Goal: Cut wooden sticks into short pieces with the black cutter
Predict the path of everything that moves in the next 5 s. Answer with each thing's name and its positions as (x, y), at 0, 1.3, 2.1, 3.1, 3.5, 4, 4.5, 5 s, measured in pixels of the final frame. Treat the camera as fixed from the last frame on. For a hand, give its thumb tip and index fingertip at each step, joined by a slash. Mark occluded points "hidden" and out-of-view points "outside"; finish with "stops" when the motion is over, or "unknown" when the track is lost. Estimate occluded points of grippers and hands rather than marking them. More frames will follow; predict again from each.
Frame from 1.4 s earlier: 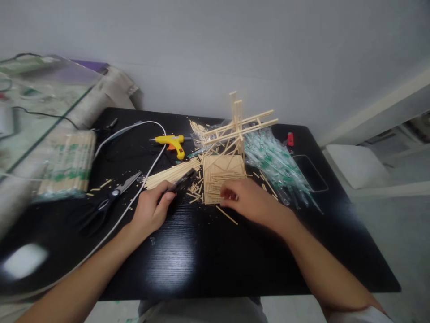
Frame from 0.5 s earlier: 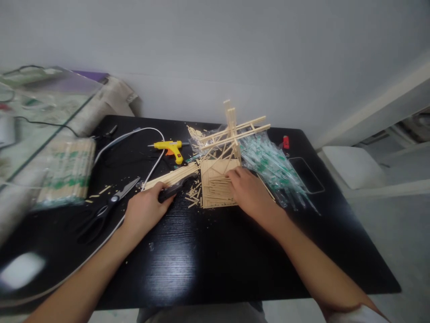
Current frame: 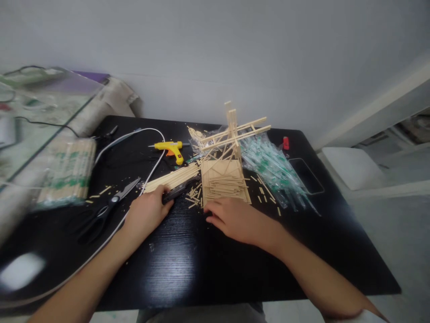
black cutter: (177, 190) (176, 187) (176, 188) (152, 181) (150, 182) (139, 178) stops
long wooden stick: hidden (176, 215) hidden (200, 280) (194, 283) (146, 267) (190, 233) (200, 228)
left hand: (170, 198)/(166, 193) (184, 204)/(178, 209) (189, 207)/(184, 208) (162, 188)/(154, 200) (158, 186)/(152, 199) (149, 181)/(143, 194) stops
right hand: (209, 218)/(207, 216) (203, 209)/(193, 205) outside/(165, 275) (194, 294)/(193, 271) (195, 284)/(198, 276) (148, 274)/(150, 269) (180, 219)/(185, 220) (194, 216)/(197, 217)

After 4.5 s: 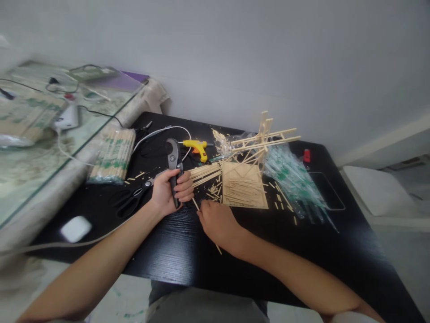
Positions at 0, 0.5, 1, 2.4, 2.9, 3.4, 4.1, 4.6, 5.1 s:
black cutter: (175, 167) (175, 167) (178, 168) (182, 170) stops
long wooden stick: (207, 225) (217, 222) (220, 221) (223, 225) (222, 224) (220, 221) (222, 223) (226, 217) (226, 217)
left hand: (183, 170)/(176, 182) (183, 172)/(176, 183) (187, 175)/(179, 185) (191, 178)/(184, 187) (192, 177)/(185, 187) (191, 176)/(183, 185) (192, 178)/(184, 186) (193, 179)/(185, 187) (194, 179)/(187, 188)
right hand: (200, 210)/(203, 212) (213, 211)/(214, 212) (213, 253)/(208, 237) (218, 243)/(212, 245) (213, 239)/(212, 244) (215, 231)/(215, 237) (213, 238)/(214, 243) (210, 241)/(211, 243) (215, 239)/(212, 243)

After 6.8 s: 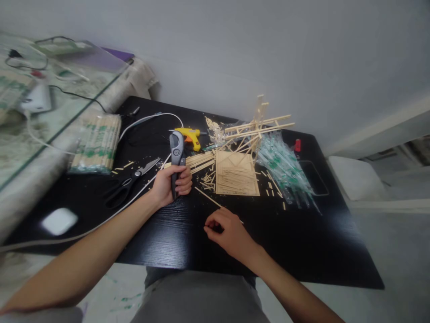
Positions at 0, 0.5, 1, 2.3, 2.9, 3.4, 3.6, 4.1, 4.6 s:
right hand: (207, 227)/(208, 228) (209, 226)/(207, 227) (209, 227)/(207, 229) (215, 222)/(210, 227) (212, 226)/(212, 235) (206, 224)/(206, 226) (207, 221)/(207, 228) outside/(121, 319) (223, 210)/(217, 207)

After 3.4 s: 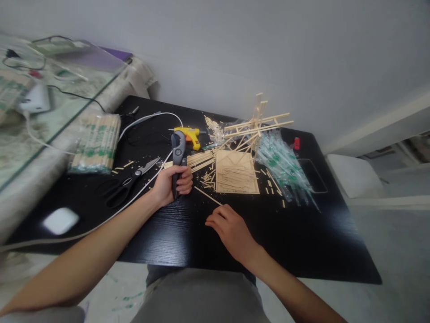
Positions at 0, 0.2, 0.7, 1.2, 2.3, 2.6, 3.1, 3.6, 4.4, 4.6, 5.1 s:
black cutter: (179, 160) (178, 160) (178, 161) (177, 160) (189, 172) (197, 174) stops
long wooden stick: (219, 204) (219, 204) (219, 204) (219, 203) (222, 181) (226, 177) stops
left hand: (189, 169)/(182, 177) (189, 169)/(182, 177) (189, 168)/(182, 177) (190, 170)/(182, 178) (198, 180)/(194, 183) (194, 184)/(196, 172) (193, 184)/(196, 174) (193, 183)/(195, 177) (193, 183)/(194, 182) (193, 184)/(192, 184) (191, 185)/(189, 186)
right hand: (207, 222)/(207, 224) (207, 220)/(207, 226) outside/(123, 316) (223, 208)/(217, 205) (212, 179)/(203, 177) (216, 173)/(213, 181) (214, 173)/(215, 185) stops

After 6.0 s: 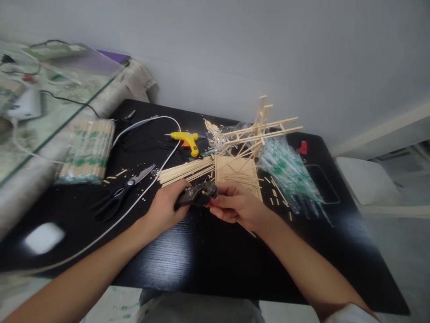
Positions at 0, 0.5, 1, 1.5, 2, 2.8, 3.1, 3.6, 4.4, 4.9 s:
long wooden stick: (232, 216) (232, 211) (220, 192) stops
right hand: (210, 197)/(208, 206) (207, 192)/(207, 199) (206, 190)/(212, 195) (208, 191)/(213, 197) (208, 188)/(213, 197) (208, 189)/(211, 199) (207, 189)/(211, 201) (208, 186)/(213, 202) (207, 186)/(213, 204) (209, 184)/(211, 201)

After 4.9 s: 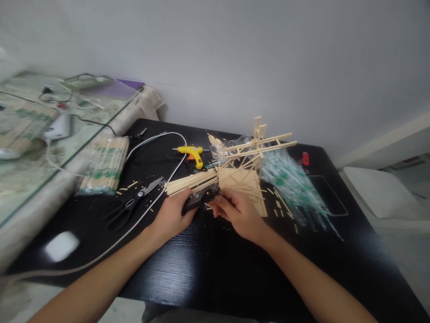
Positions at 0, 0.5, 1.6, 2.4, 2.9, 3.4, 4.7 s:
black cutter: (200, 197) (199, 194) (203, 198) (199, 189) (196, 185) (192, 185) (186, 187)
long wooden stick: (222, 203) (224, 197) hidden (226, 196) (247, 176) (249, 219) (224, 219)
left hand: (195, 203)/(193, 205) (193, 201)/(192, 201) (191, 205)/(192, 198) (187, 197)/(186, 192) (190, 194)/(184, 193) (193, 191)/(189, 196) (204, 198)/(204, 197)
right hand: (213, 195)/(215, 211) (217, 192)/(219, 205) (215, 204)/(212, 199) (219, 198)/(216, 190) (250, 179)/(237, 174) (269, 188)/(269, 192) (242, 233)/(241, 236)

